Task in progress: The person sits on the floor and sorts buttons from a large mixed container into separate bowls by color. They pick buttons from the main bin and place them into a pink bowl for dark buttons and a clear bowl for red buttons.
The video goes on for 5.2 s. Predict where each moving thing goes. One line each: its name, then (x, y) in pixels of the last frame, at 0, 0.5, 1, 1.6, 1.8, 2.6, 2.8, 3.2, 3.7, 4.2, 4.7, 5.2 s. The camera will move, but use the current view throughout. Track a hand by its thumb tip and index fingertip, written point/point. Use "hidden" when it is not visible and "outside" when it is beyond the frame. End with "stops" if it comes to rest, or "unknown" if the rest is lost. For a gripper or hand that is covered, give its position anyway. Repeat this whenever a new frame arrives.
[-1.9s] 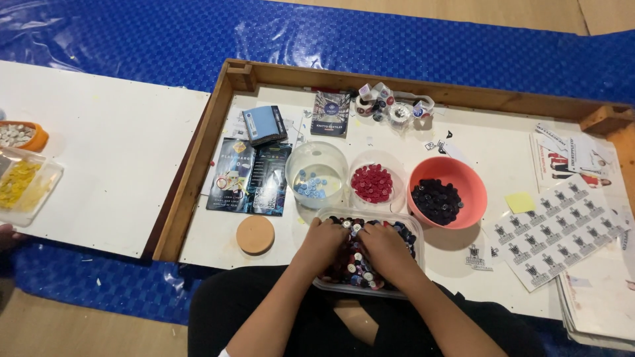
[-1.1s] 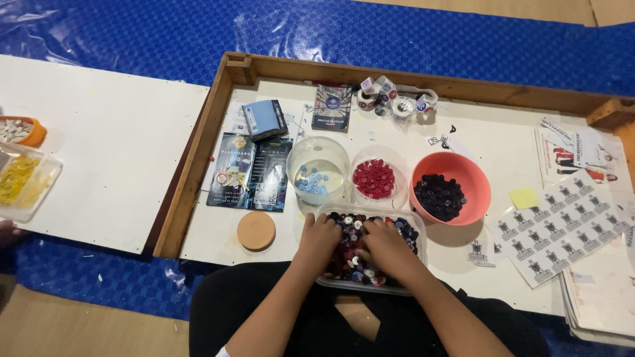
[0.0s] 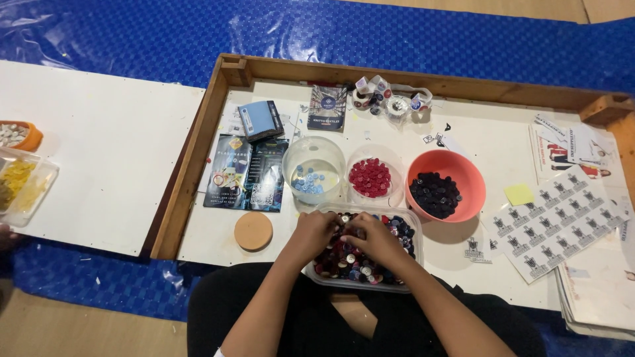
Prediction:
small dark button: hidden hidden hidden hidden hidden (362, 218) (352, 222) (449, 183) hidden hidden hidden hidden
left hand: (334, 225)/(339, 223) (340, 228)/(341, 223) (342, 228)/(343, 220) (342, 224)/(345, 220) (348, 226)/(352, 214) (347, 230)/(350, 220) (354, 229)/(352, 209) (342, 233)/(345, 229) (352, 230)/(353, 224) (330, 232)/(333, 228) (337, 234)/(339, 236) (356, 239)/(356, 217)
right hand: (344, 242)/(346, 231) (348, 230)/(345, 222) (346, 233)/(345, 225) (347, 228)/(348, 222) (350, 229)/(353, 223) (363, 224)/(361, 213) (357, 227)/(356, 218) (453, 187)/(450, 184) (372, 224)/(369, 213) (381, 232)/(377, 228) (371, 230)/(376, 230) (359, 232)/(357, 222)

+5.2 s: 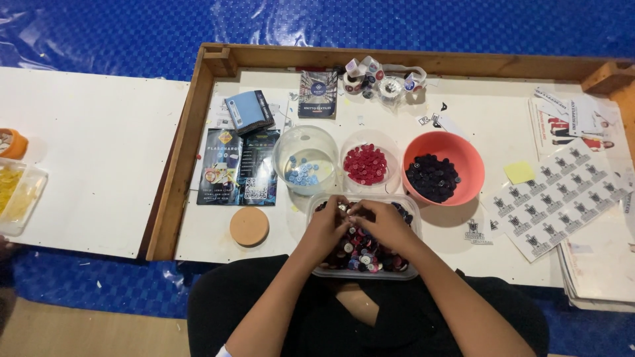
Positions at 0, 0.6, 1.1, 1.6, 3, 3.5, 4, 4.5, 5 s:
small dark button: (347, 211) (443, 173) hidden hidden hidden hidden hidden hidden hidden
left hand: (350, 227)/(349, 205) (341, 228)/(345, 223) (349, 215)/(348, 210) (346, 209)/(346, 204) (345, 210)/(346, 208) (339, 208)/(344, 208) (344, 214)/(346, 198) (332, 222)/(337, 219) (352, 219)/(350, 197)
right hand: (353, 220)/(350, 211) (447, 177)/(441, 172) (382, 200)/(377, 192) (347, 221)/(349, 206) (367, 206)/(370, 199) (364, 227)/(366, 223) (363, 210)/(362, 203) (394, 194)/(391, 187) (355, 213)/(353, 207)

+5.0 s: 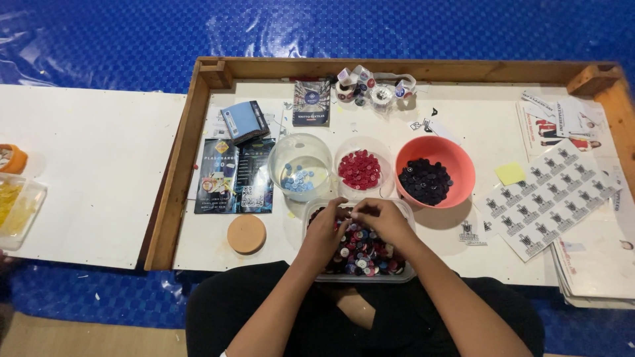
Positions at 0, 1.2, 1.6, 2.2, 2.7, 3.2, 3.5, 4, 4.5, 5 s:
pink bowl of dark buttons: (436, 172) (436, 172) (436, 172) (436, 172) (436, 172) (436, 172) (436, 172) (436, 172) (433, 175) (412, 173)
small dark button: hidden hidden hidden hidden (360, 225) (404, 191) (432, 176) hidden hidden hidden
left hand: (350, 223)/(348, 201) (332, 240)/(336, 222) (348, 236)/(352, 227) (334, 237)/(336, 224) (356, 231)/(355, 226) (352, 229)/(351, 223) (352, 230)/(349, 226) (340, 231)/(339, 227) (345, 238)/(336, 233) (355, 232)/(345, 212)
right hand: (353, 217)/(351, 212) (374, 225)/(372, 222) (358, 237)/(362, 232) (364, 231)/(360, 227) (366, 224)/(363, 218) (405, 197)/(398, 192) (437, 179)/(431, 173) (447, 178)/(444, 172) (471, 183)/(474, 176) (461, 183)/(460, 166)

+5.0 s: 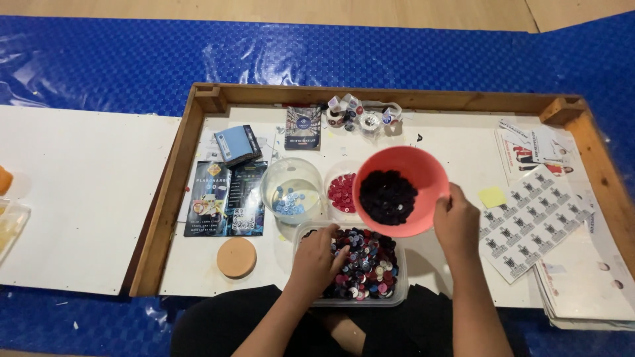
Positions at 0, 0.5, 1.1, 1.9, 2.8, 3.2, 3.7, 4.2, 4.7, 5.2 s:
pink bowl of dark buttons: (401, 191) (442, 188) (428, 193) stops
small dark button: hidden hidden hidden hidden hidden hidden (335, 242) (337, 240) (404, 195) hidden
left hand: (348, 248)/(339, 229) (341, 256)/(333, 257) (330, 260)/(324, 256) (301, 254)/(306, 252) (322, 251)/(322, 253) (326, 249)/(330, 245) (334, 242)/(335, 233) (338, 247)/(335, 225) (338, 251)/(334, 241) (324, 254)/(323, 245)
right hand: (446, 201)/(445, 185) (480, 214)/(479, 219) (462, 215)/(463, 210) (343, 282)/(333, 282) (333, 268)/(331, 257) (341, 259)/(341, 246) (338, 247)/(336, 243) (340, 241)/(338, 235) (407, 199)/(404, 193) (393, 208)/(391, 204)

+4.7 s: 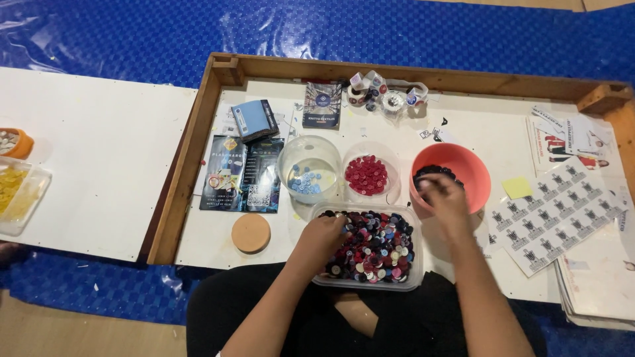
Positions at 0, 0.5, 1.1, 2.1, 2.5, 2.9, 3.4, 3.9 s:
small dark button: hidden hidden hidden (397, 197) (448, 179) hidden hidden hidden
left hand: (348, 235)/(344, 225) (333, 237)/(333, 229) (330, 240)/(335, 235) (333, 261)/(335, 240) (332, 262)/(337, 244) (343, 249)/(350, 236) (320, 233)/(327, 217) (322, 228)/(328, 218)
right hand: (424, 186)/(421, 181) (409, 195)/(406, 191) (360, 254)/(366, 247) (400, 204)/(397, 198) (451, 178)/(451, 179) (373, 215)/(373, 218) (316, 271)/(320, 247) (354, 239)/(356, 235)

